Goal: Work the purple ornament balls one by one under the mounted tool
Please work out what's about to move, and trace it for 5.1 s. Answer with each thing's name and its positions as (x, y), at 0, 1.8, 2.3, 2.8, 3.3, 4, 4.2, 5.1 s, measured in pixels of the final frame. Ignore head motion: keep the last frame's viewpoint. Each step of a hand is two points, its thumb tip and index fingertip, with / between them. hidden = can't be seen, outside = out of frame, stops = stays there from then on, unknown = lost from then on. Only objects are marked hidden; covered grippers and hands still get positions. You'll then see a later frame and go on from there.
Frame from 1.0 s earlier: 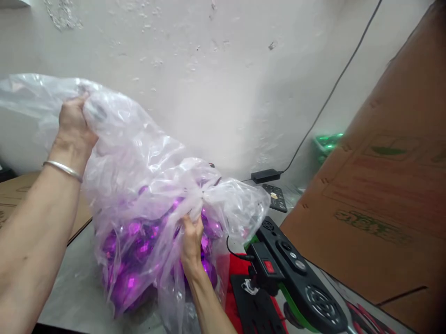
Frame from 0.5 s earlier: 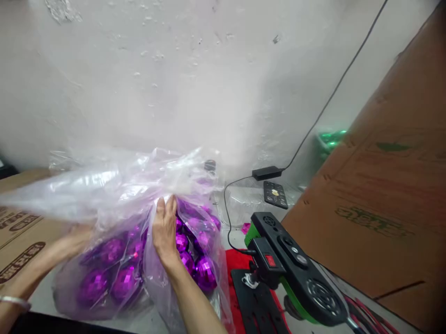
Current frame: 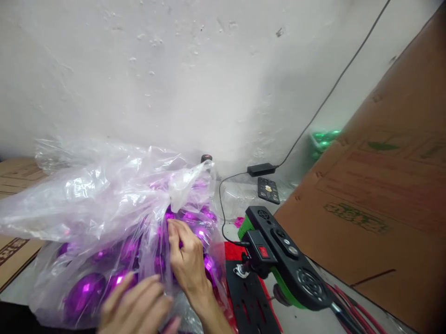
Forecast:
clear plastic bag of purple balls: (122, 237) (134, 232) stops
purple faceted ornament ball: hidden outside (231, 300) (247, 306) (249, 304) (252, 305) stops
left hand: (170, 301)/(178, 293) outside/(219, 313) (237, 298)/(224, 283) (257, 318)/(236, 282) (260, 318)/(239, 278) (259, 322)/(240, 279) (260, 322)/(241, 280) (264, 323)/(244, 279)
right hand: (174, 228)/(162, 223) outside/(249, 333) outside outside outside outside outside outside

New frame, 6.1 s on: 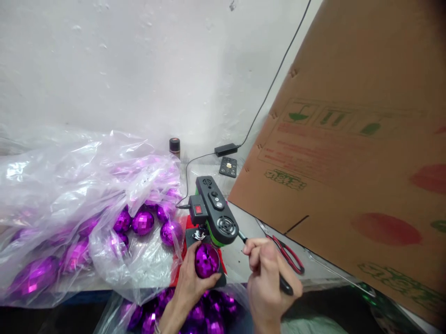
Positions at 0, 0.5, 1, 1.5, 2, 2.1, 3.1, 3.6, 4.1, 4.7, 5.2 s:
purple faceted ornament ball: (171, 233) (171, 233) (164, 237) (192, 258) (205, 257) (209, 258) (208, 261) (208, 260) (208, 260) (208, 260) hidden
left hand: (213, 277)/(199, 245) (162, 223)/(164, 224) (164, 231)/(166, 227) (198, 263)/(181, 244) (210, 269)/(198, 241) (212, 270)/(202, 241) (212, 270)/(203, 243) (213, 269)/(204, 243) (213, 268)/(204, 242) (210, 271)/(202, 244) (167, 260)/(163, 244)
right hand: (262, 249)/(251, 274) (258, 258)/(243, 278) (262, 249)/(249, 276) (264, 244)/(253, 276) (262, 247)/(251, 278) (262, 246)/(253, 277) (264, 264)/(244, 286) (262, 266)/(241, 285) (263, 266)/(242, 287) (262, 249)/(250, 278) (260, 258)/(249, 286)

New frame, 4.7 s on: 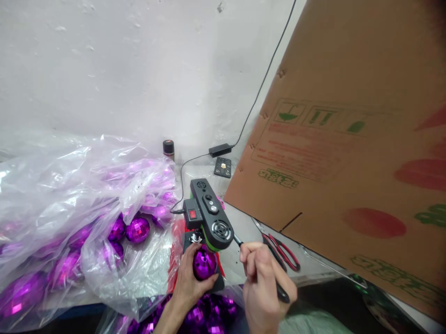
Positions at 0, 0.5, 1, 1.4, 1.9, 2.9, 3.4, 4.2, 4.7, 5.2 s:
purple faceted ornament ball: (138, 230) (138, 230) (147, 230) (189, 258) (201, 266) (206, 263) (205, 262) (203, 262) hidden hidden
purple faceted ornament ball: hidden hidden hidden hidden hidden hidden hidden hidden (161, 216) (167, 237)
left hand: (208, 274)/(198, 247) (163, 266)/(159, 250) (145, 224)/(143, 222) (189, 262)/(175, 248) (202, 275)/(191, 248) (209, 271)/(198, 246) (210, 269)/(198, 245) (208, 272)/(195, 246) (164, 242)/(161, 230) unknown
right hand: (257, 252)/(246, 283) (256, 261)/(245, 291) (257, 254)/(247, 285) (259, 249)/(250, 284) (258, 254)/(248, 286) (262, 265)/(241, 292) (259, 268)/(238, 292) (256, 254)/(244, 282) (253, 263)/(241, 289) (254, 258)/(243, 288)

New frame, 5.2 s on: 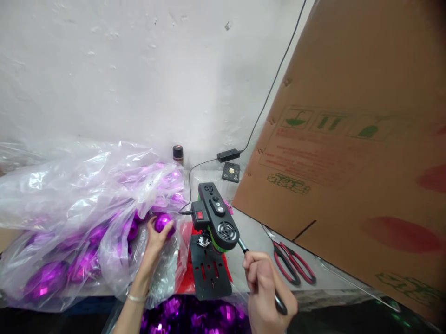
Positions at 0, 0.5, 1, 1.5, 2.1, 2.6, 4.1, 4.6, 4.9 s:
purple faceted ornament ball: (176, 237) (183, 264) (204, 264) (205, 262) (201, 258) (210, 265) (212, 265) (209, 272) hidden
right hand: (261, 258)/(250, 288) (265, 248)/(256, 283) (263, 254)/(255, 286) (264, 253)/(255, 286) (268, 250)/(260, 283) (265, 258)/(255, 286) (265, 262)/(250, 288) (267, 247)/(256, 282) (263, 251)/(255, 286)

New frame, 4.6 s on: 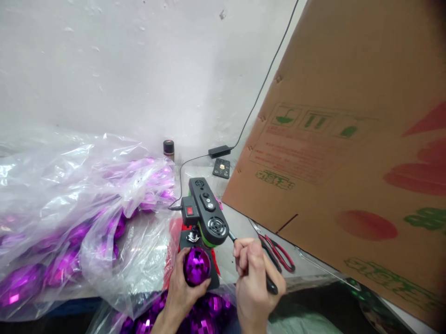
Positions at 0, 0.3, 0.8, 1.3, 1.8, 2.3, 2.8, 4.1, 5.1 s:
purple faceted ornament ball: hidden hidden (107, 224) (138, 238) (189, 259) (195, 261) (192, 254) (195, 261) (201, 263)
right hand: (254, 242)/(242, 276) (250, 246)/(241, 280) (244, 249)/(240, 280) (246, 241)/(243, 276) (250, 249)/(242, 280) (250, 250)/(241, 280) (252, 245)/(243, 278) (254, 244)/(242, 277) (252, 263)/(234, 286)

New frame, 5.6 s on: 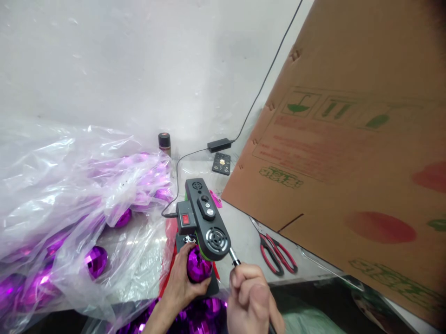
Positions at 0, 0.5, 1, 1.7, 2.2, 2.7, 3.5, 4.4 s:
purple faceted ornament ball: (96, 262) (96, 262) (96, 262) (96, 262) (96, 262) (96, 262) (122, 242) (188, 266)
left hand: (204, 275)/(193, 244) (203, 276)/(194, 244) (203, 275)/(193, 243) (203, 274)/(193, 243) (202, 275)/(193, 243) (166, 312)/(172, 294) (111, 235)/(117, 228) (193, 276)/(176, 253)
right hand: (258, 281)/(237, 308) (256, 279)/(234, 305) (258, 279)/(235, 305) (251, 291)/(229, 308) (256, 265)/(243, 299) (255, 272)/(240, 303) (254, 274)/(239, 302) (257, 260)/(244, 298)

